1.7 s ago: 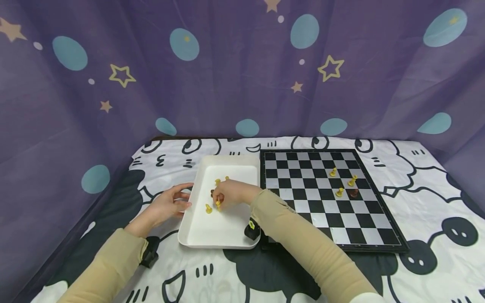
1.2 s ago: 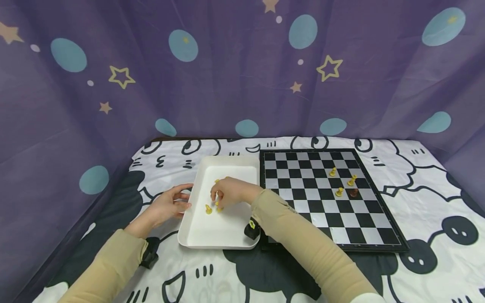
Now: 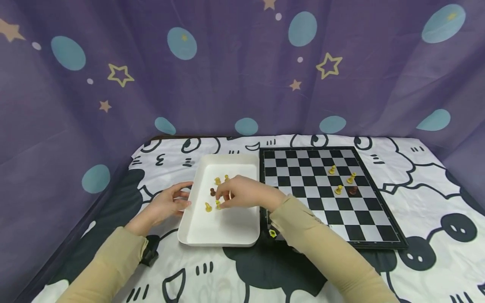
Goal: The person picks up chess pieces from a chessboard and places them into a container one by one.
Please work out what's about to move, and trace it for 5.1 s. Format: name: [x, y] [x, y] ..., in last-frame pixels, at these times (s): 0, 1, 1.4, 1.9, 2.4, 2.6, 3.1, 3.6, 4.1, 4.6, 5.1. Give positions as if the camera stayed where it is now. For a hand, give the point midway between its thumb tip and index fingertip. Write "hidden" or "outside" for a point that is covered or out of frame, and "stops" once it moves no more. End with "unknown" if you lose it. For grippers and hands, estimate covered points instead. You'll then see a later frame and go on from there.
right hand: [213, 205] [254, 208] [276, 206] [304, 199] [331, 178] [338, 175] [346, 172] [345, 177] stops

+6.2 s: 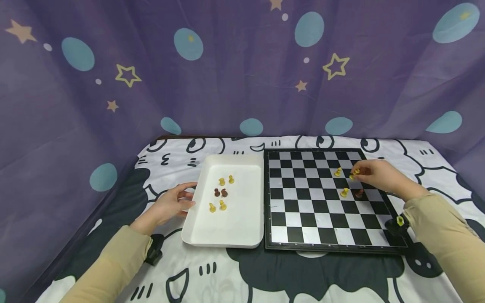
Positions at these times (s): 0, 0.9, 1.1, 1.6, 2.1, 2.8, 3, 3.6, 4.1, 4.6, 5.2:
tall yellow chess piece: [354, 175] [323, 161] [304, 159] [262, 161] [237, 170] [233, 176] [232, 178] [235, 183] stops
right hand: [346, 176] [316, 163] [297, 162] [256, 164] [229, 172] [224, 180] [225, 182] [227, 187] [228, 188] [226, 184] [226, 178]

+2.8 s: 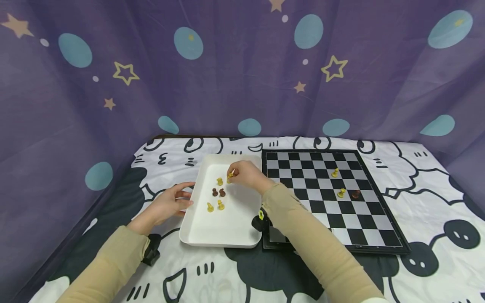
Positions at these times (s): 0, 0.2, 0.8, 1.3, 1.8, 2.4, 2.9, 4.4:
right hand: [222, 180] [223, 182] [226, 186] [226, 188] [225, 184] [224, 178] [225, 183] [285, 204]

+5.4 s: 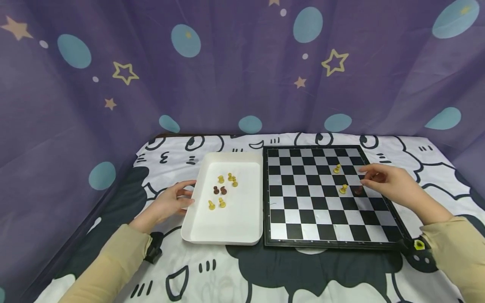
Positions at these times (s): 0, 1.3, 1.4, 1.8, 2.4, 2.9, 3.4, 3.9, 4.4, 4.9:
dark brown chess piece: [358, 190] [359, 189] [359, 189] [358, 190] [358, 190] [358, 190] [356, 187] [350, 185] [346, 186] [331, 182]
right hand: [354, 177] [353, 191] [353, 192] [352, 192] [353, 192] [353, 192] [351, 188] [343, 189] [340, 188] [324, 184]

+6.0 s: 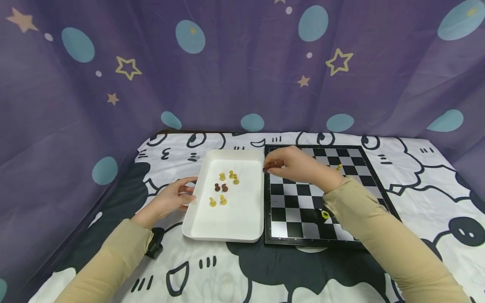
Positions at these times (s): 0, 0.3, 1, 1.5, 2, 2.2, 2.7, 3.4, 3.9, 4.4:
dark brown chess piece: [266, 169] [250, 169] [232, 171] [228, 176] [233, 186] [233, 188] [235, 192] stops
right hand: [260, 171] [245, 171] [226, 172] [222, 177] [227, 187] [228, 190] [230, 193] [230, 191] [225, 188] [223, 191]

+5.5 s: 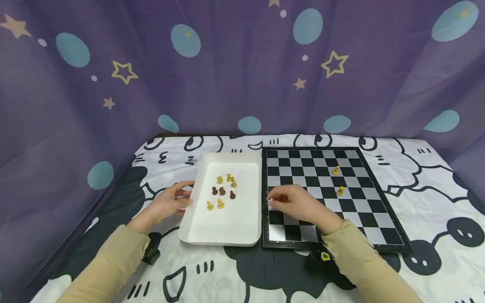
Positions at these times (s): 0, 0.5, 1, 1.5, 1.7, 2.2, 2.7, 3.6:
right hand: [263, 202] [297, 194] [325, 184] [339, 183] [339, 186] [337, 189] stops

